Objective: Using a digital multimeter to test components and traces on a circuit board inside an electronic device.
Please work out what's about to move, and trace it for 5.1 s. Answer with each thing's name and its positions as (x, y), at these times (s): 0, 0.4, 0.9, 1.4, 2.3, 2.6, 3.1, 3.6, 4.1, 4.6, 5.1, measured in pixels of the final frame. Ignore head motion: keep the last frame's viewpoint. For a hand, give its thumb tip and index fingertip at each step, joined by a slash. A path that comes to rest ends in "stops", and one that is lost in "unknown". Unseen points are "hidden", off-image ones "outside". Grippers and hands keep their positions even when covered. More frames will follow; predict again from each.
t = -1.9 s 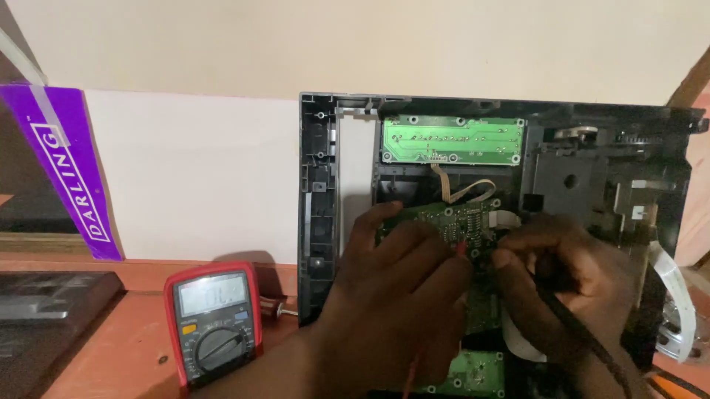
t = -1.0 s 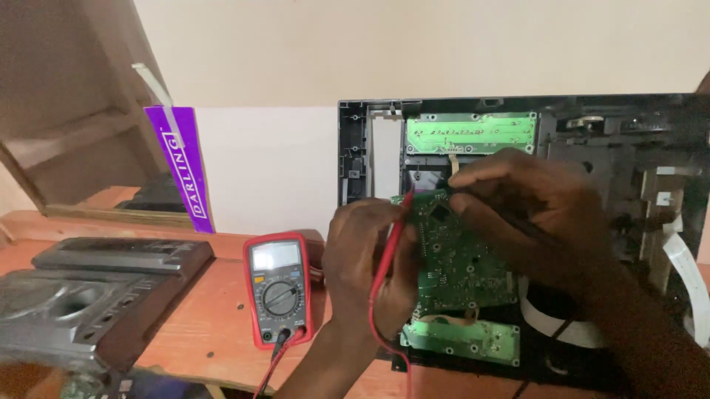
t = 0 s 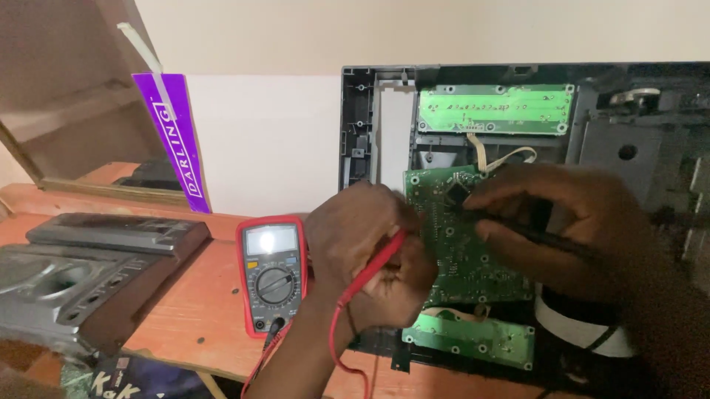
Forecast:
red multimeter probe: (375, 264) (384, 258) (370, 257) (371, 263) (371, 260) (369, 257) (368, 258) (370, 258) (370, 258) (368, 276) (356, 254)
left hand: (388, 228)/(386, 241) (404, 235)/(425, 241) (385, 209)/(409, 231) (387, 215)/(411, 236) (383, 227)/(406, 237) (381, 236)/(403, 233) (387, 229)/(403, 236) (394, 223)/(407, 235) (397, 220)/(407, 236) (392, 243)/(395, 239) (386, 217)/(404, 220)

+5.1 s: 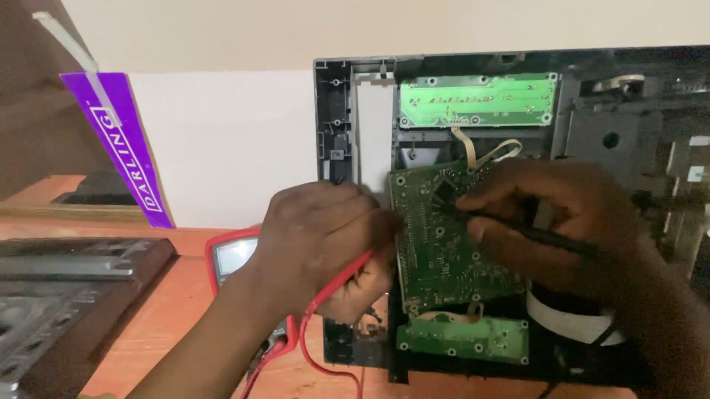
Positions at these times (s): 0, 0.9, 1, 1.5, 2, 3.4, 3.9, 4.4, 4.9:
left hand: (376, 230)/(396, 232) (387, 242)/(408, 236) (395, 227)/(405, 231) (392, 230)/(392, 239) (385, 229)/(382, 244) (383, 230)/(377, 251) (382, 236)/(373, 254) stops
right hand: (472, 227)/(465, 214) (470, 228)/(462, 209) (470, 228)/(462, 209) (468, 228)/(458, 205) (466, 228)/(453, 206) (465, 232)/(450, 215) stops

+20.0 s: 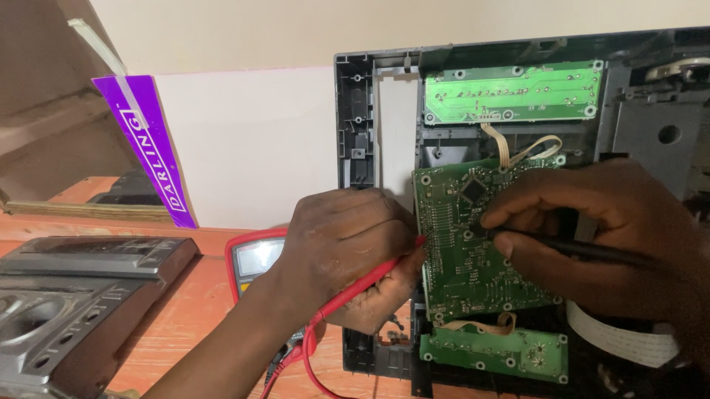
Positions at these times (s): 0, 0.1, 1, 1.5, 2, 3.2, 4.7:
red multimeter probe: (366, 282) (366, 282) (366, 287) (366, 285) (365, 285) (342, 312) (356, 305)
black multimeter probe: (564, 245) (564, 245) (562, 246) (561, 247) (564, 246) (547, 306) (541, 299)
left hand: (420, 239)/(404, 255) (417, 239)/(404, 257) (418, 245)/(402, 261) (414, 241)/(402, 261) (418, 241)/(405, 256) (395, 240)/(399, 259) (399, 254)/(408, 269)
right hand: (497, 243)/(478, 225) (499, 244)/(480, 221) (501, 245)/(480, 221) (501, 249)/(477, 227) (496, 242)/(480, 224) (510, 312)/(519, 242) (502, 290)/(501, 249)

